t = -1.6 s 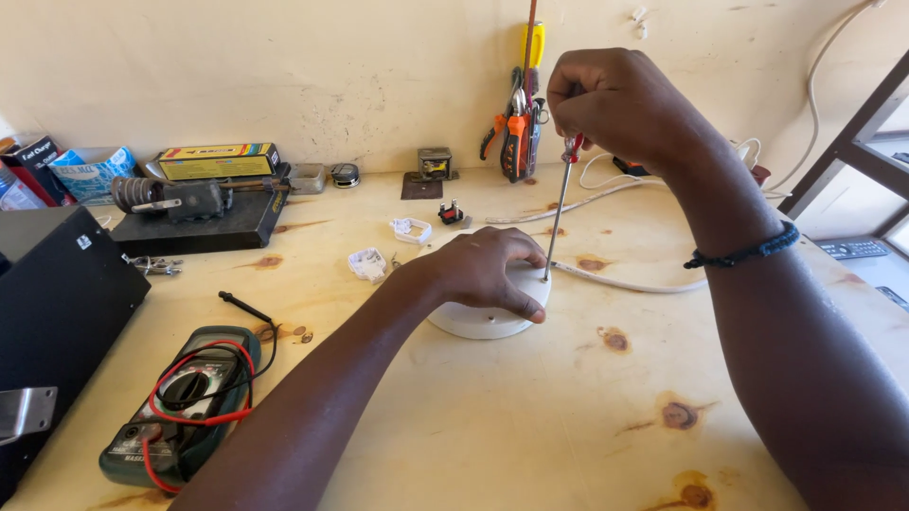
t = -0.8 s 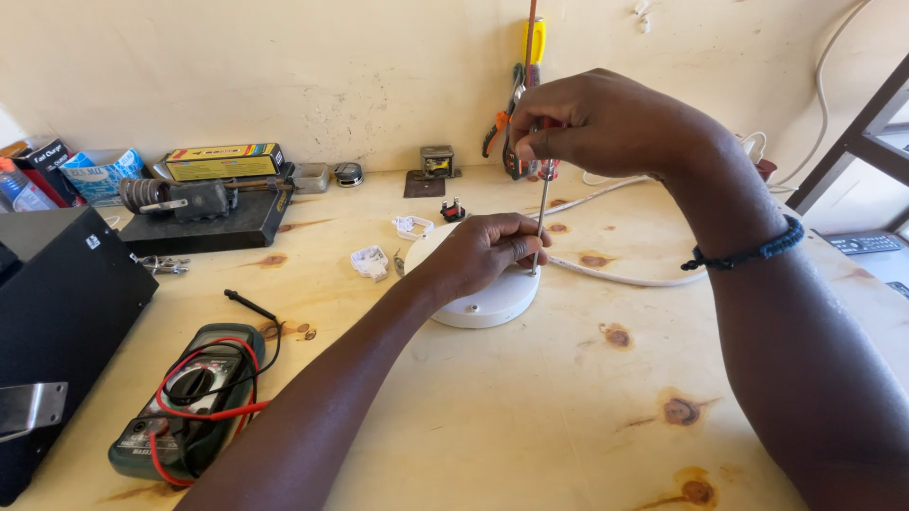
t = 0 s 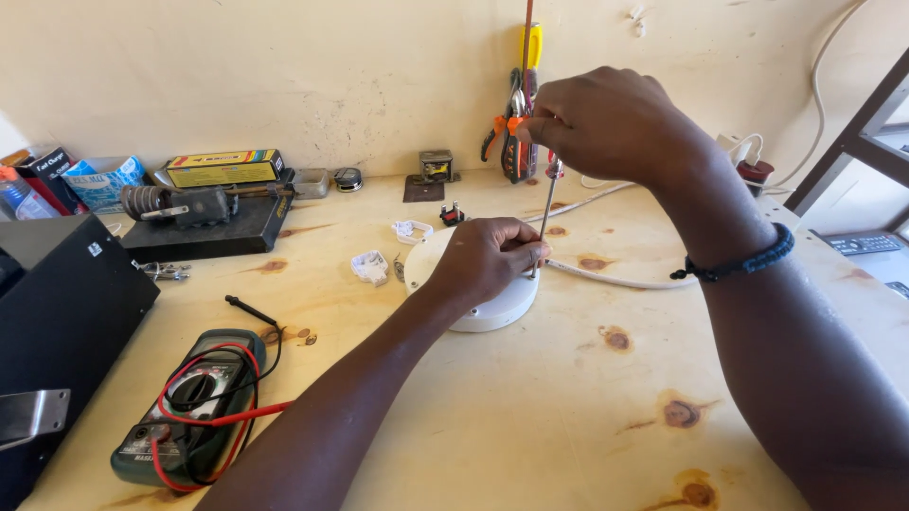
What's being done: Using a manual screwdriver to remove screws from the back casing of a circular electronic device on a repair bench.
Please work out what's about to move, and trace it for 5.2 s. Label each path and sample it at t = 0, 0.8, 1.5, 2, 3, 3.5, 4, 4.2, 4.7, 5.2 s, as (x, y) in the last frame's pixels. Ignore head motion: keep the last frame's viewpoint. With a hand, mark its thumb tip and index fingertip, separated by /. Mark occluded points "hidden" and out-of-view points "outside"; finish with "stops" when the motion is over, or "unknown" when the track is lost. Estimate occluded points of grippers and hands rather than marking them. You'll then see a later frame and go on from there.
left hand: (544, 248)/(541, 261) (567, 179)/(519, 187) (571, 181)/(543, 178) (584, 184)/(566, 162) (567, 177)/(560, 192) (551, 177)/(567, 177) (554, 174)/(565, 173) (575, 190)/(538, 179) (580, 185)/(528, 178) (577, 181)/(559, 183)
right hand: (530, 122)/(560, 141) (523, 141)/(560, 137) (524, 127)/(542, 140) (524, 159)/(519, 151) (547, 141)/(542, 146) (551, 130)/(552, 147) (576, 138)/(551, 155) (557, 160)/(538, 160) (561, 145)/(542, 150) (551, 131)/(537, 138)

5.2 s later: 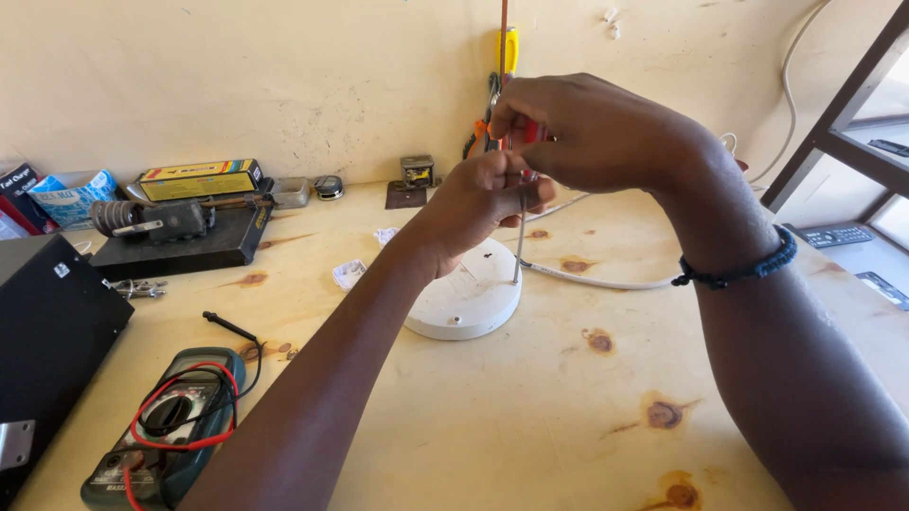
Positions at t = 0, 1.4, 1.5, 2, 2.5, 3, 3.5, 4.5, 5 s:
red-handled screwdriver: (525, 190) (572, 135) (580, 132) (636, 231) (586, 231) stops
round white electronic device: (460, 290) (460, 290) (460, 290) (460, 290) (434, 300) (433, 284) (449, 278) (440, 286) (442, 285)
left hand: (553, 189)/(537, 190) (515, 156)/(516, 139) (486, 142)/(486, 136) (375, 267)/(381, 268) (379, 265)/(391, 255) (401, 243)/(397, 221) (439, 251)/(415, 197) (423, 271)/(412, 220) (421, 270)/(412, 222)
right hand: (526, 139)/(513, 145) (567, 120)/(547, 86) (572, 108)/(550, 87) (570, 254)/(559, 242) (450, 391)/(444, 250) (452, 343)/(466, 218) (463, 304)/(471, 204) (445, 306)/(448, 227) (443, 296)/(449, 233)

